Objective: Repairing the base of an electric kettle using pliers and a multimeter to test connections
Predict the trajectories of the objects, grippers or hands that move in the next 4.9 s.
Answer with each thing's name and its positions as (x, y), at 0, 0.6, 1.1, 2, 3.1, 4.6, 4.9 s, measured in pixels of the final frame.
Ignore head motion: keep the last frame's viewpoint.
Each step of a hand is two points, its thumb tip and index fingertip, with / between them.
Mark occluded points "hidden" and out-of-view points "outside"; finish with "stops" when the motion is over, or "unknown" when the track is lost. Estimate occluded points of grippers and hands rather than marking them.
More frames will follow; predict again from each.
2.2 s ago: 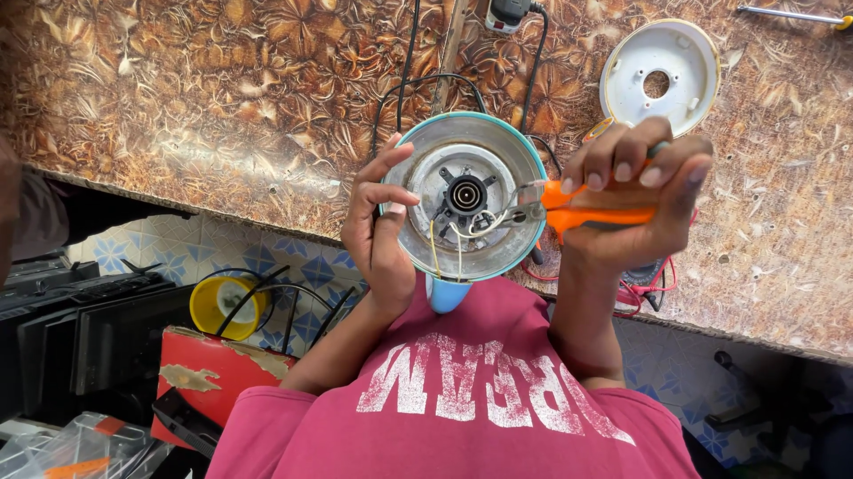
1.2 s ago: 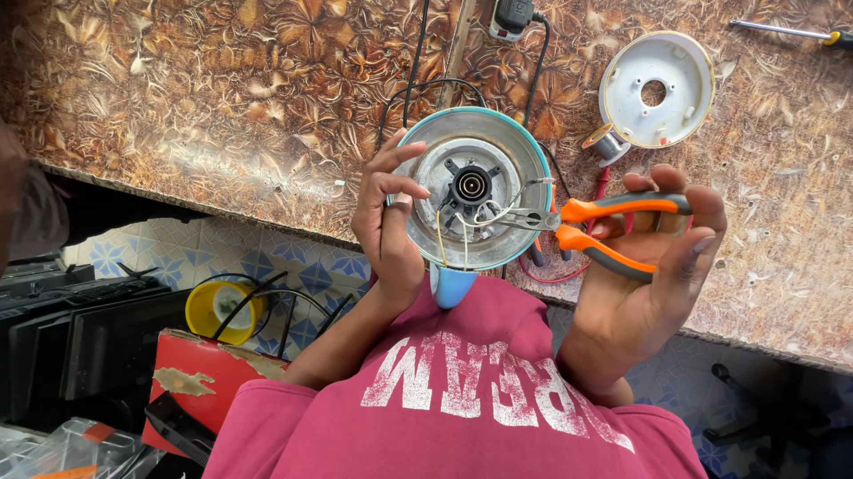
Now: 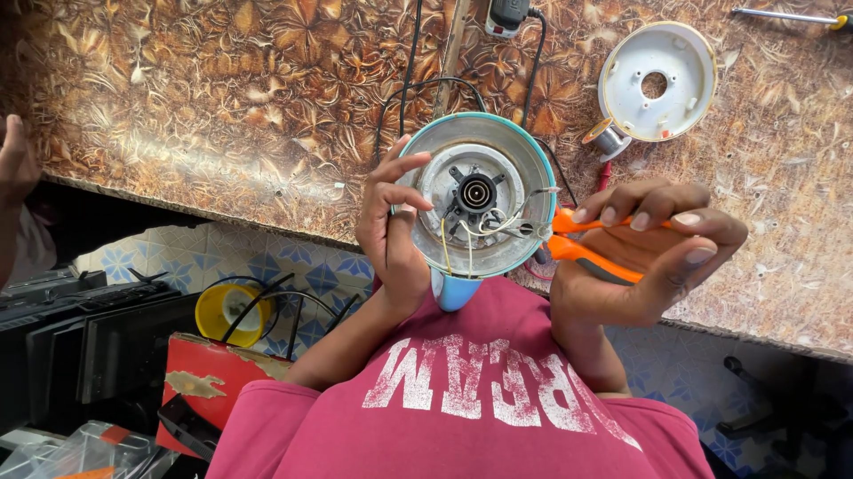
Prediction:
orange-handled needle-nose pliers: (576, 236) (553, 184) (574, 229) (582, 238) (577, 246) (580, 206) (583, 235)
left hand: (410, 210)/(427, 215) (398, 214)/(411, 221) (401, 210)/(418, 215) (411, 208)/(427, 218) (408, 209)/(425, 222) (396, 208)/(411, 221) (402, 210)/(418, 219)
right hand: (706, 239)/(682, 226) (628, 126)/(618, 116) (673, 227)/(676, 190) (676, 221)/(671, 221) (689, 272)/(692, 212) (670, 186)/(669, 166) (671, 242)/(686, 212)

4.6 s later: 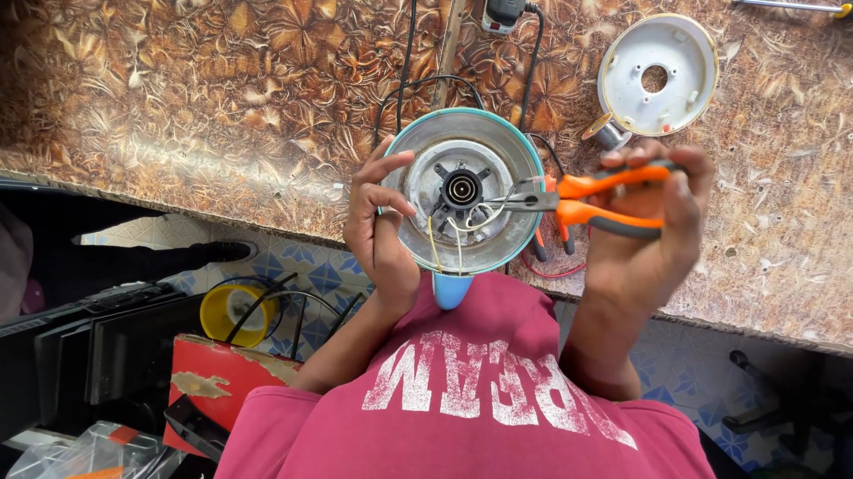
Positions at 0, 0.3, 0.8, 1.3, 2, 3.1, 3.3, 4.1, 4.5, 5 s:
blue electric kettle: (462, 193) (470, 192) (470, 192) (473, 195) (464, 195) (447, 189) (430, 196) (360, 231) (405, 222) (458, 201)
orange-handled needle-nose pliers: (582, 201) (589, 231) (571, 243) (576, 226) (683, 234) (543, 230) (538, 230) (537, 240) stops
black multimeter probe: hidden hidden hidden hidden hidden (497, 138) (497, 138) (504, 97) (718, 132) (563, 276)
left hand: (396, 206)/(411, 220) (403, 209)/(418, 217) (404, 208)/(419, 219) (406, 207)/(421, 221) (398, 208)/(410, 220) (384, 196)/(387, 212) (368, 206)/(365, 222) (296, 251)/(266, 262) (339, 234)/(321, 243) (385, 199)/(395, 209)
right hand: (674, 180)/(673, 159) (676, 237)/(692, 206) (646, 264)/(678, 225) (634, 231)/(680, 190) (785, 239)/(807, 217) (522, 230)/(519, 217) (522, 223)/(519, 213) (503, 109)/(508, 95) (755, 141)/(729, 120) (567, 289)/(554, 274)

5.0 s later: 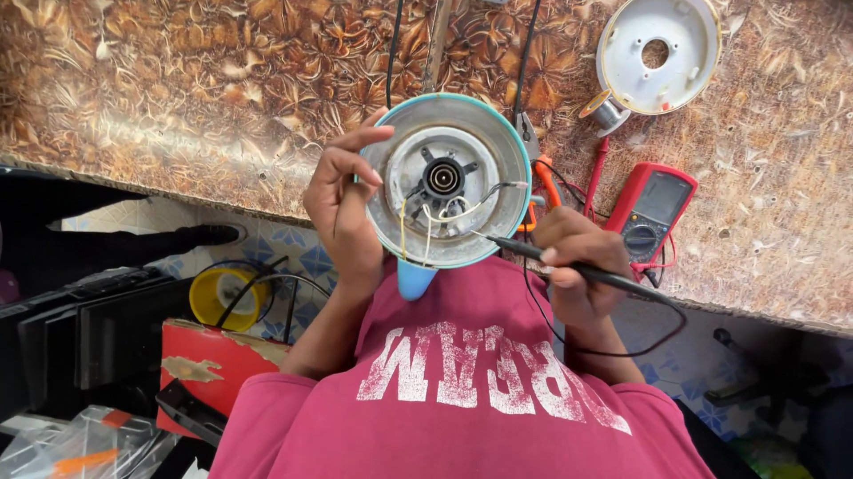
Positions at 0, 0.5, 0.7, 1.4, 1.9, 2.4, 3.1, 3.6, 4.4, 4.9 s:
black multimeter probe: (553, 259) (536, 247) (536, 247) (543, 247) (543, 247) stops
left hand: (369, 180)/(379, 190) (376, 182)/(392, 189) stops
right hand: (557, 273)/(544, 258) (522, 255)/(515, 239) (525, 254)/(518, 239) (536, 254)/(526, 239) stops

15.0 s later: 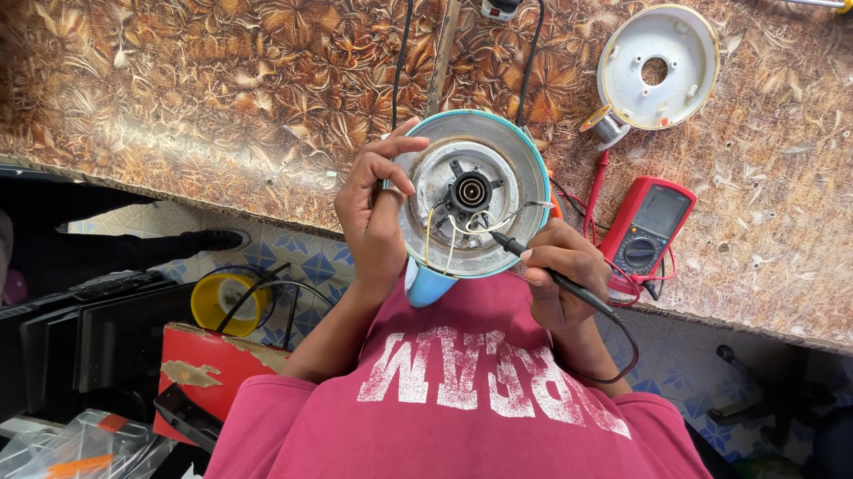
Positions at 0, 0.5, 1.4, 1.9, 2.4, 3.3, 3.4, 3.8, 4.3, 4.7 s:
blue electric kettle: (467, 194) (467, 195) (467, 197) (468, 198) (472, 199) (481, 218) (482, 219) (482, 221) (479, 222) (474, 219)
black multimeter probe: (541, 266) (540, 269) (549, 269) (542, 271) (551, 273) (595, 243) (594, 241) (592, 222) (579, 214) (587, 222)
left hand: (397, 188)/(409, 200) (398, 189)/(410, 201) (398, 194)/(411, 204) (398, 194)/(412, 204) (402, 194)/(416, 204) (417, 200)/(428, 218) (417, 200)/(428, 218) (419, 201)/(428, 219) (416, 202)/(425, 222) (412, 204)/(420, 224)
right hand: (531, 273)/(520, 257) (528, 275)/(519, 261) (539, 277)/(526, 261) (530, 278)/(520, 263) (540, 278)/(528, 263) (601, 232)/(581, 235) (594, 230)/(576, 232) (587, 205)/(566, 214) (578, 207)/(563, 213) (597, 209)/(572, 219)

